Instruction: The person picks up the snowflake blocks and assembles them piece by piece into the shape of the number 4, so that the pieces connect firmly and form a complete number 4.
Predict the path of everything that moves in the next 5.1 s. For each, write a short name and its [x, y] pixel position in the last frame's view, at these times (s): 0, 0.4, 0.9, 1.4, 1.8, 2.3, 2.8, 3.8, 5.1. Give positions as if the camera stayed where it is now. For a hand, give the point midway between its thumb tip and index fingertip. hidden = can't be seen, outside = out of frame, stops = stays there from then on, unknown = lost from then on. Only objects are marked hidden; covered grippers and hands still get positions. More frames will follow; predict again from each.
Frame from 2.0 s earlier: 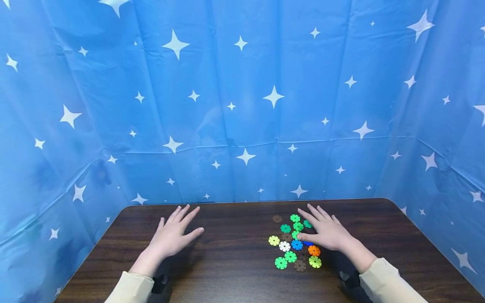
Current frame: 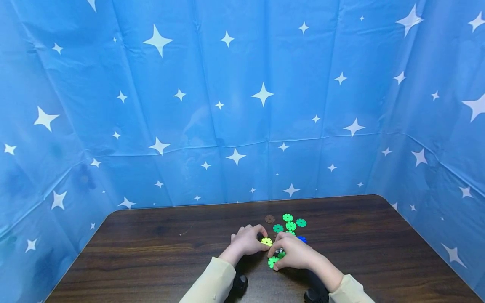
yellow snowflake block: [267, 242] [265, 244] [262, 243] [245, 228] [238, 227] [238, 224] [237, 224] [237, 223] [234, 234]
green snowflake block: [274, 263] [276, 261] [280, 257] [261, 230] [254, 217] [249, 218] [246, 219] [245, 220] [240, 227]
left hand: [260, 236] [258, 238] [254, 235] [239, 222] [233, 220] [231, 220] [231, 221] [231, 219] [236, 219]
right hand: [263, 255] [266, 253] [270, 246] [254, 221] [250, 210] [245, 210] [242, 212] [241, 212] [236, 216]

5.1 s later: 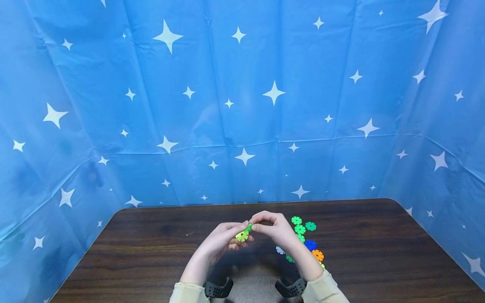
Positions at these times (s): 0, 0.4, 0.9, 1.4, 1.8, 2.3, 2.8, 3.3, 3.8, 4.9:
yellow snowflake block: [242, 237] [241, 239] [238, 237] [239, 237] [239, 237] [239, 237] [236, 227] stops
white snowflake block: [280, 249] [280, 249] [280, 249] [281, 249] [281, 249] [282, 248] [263, 218] [254, 217] [254, 218] [252, 223]
right hand: [245, 218] [245, 218] [259, 228] [270, 237] [273, 242] [274, 237] [257, 209] [249, 207] [248, 208] [247, 214]

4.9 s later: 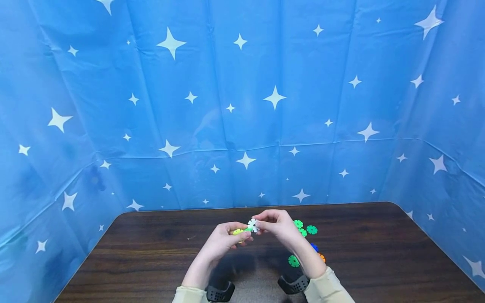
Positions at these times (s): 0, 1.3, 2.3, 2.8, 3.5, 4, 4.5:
green snowflake block: [294, 261] [294, 261] [292, 260] [291, 260] [289, 259] [290, 258] [267, 224]
right hand: [248, 217] [275, 243] [283, 252] [284, 251] [281, 252] [281, 250] [259, 216]

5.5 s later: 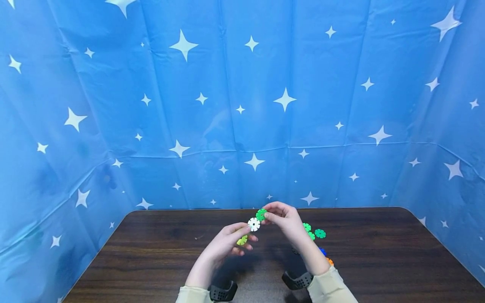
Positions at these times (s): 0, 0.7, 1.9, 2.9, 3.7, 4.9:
green snowflake block: hidden [248, 231] [240, 231] [241, 233] [241, 239] [239, 239]
green snowflake block: [261, 215] [260, 214] [254, 218] [253, 218] [250, 222] [249, 221]
right hand: [257, 207] [256, 208] [252, 211] [249, 211] [260, 217] [300, 270]

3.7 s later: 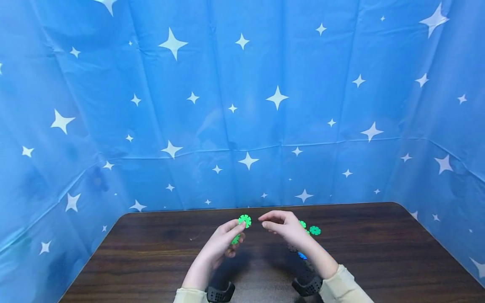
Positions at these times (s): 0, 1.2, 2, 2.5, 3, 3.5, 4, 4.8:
brown snowflake block: hidden [306, 276] [297, 266] [275, 229] [262, 216] [257, 215] stops
right hand: [255, 216] [295, 268] [287, 254] [265, 223] [256, 208] [253, 206] stops

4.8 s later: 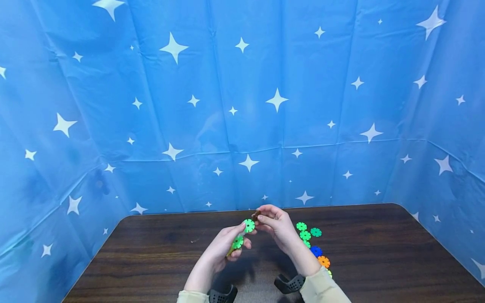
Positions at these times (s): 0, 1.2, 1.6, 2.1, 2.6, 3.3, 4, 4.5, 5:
yellow snowflake block: [230, 251] [229, 255] [227, 261] stops
yellow snowflake block: [328, 274] [328, 274] [328, 274] [328, 274] [328, 274] [324, 274] [323, 271] [283, 228] [260, 211]
right hand: [251, 209] [246, 212] [247, 212] [277, 229] [305, 256] [314, 266] [313, 260] [275, 220] [256, 204]

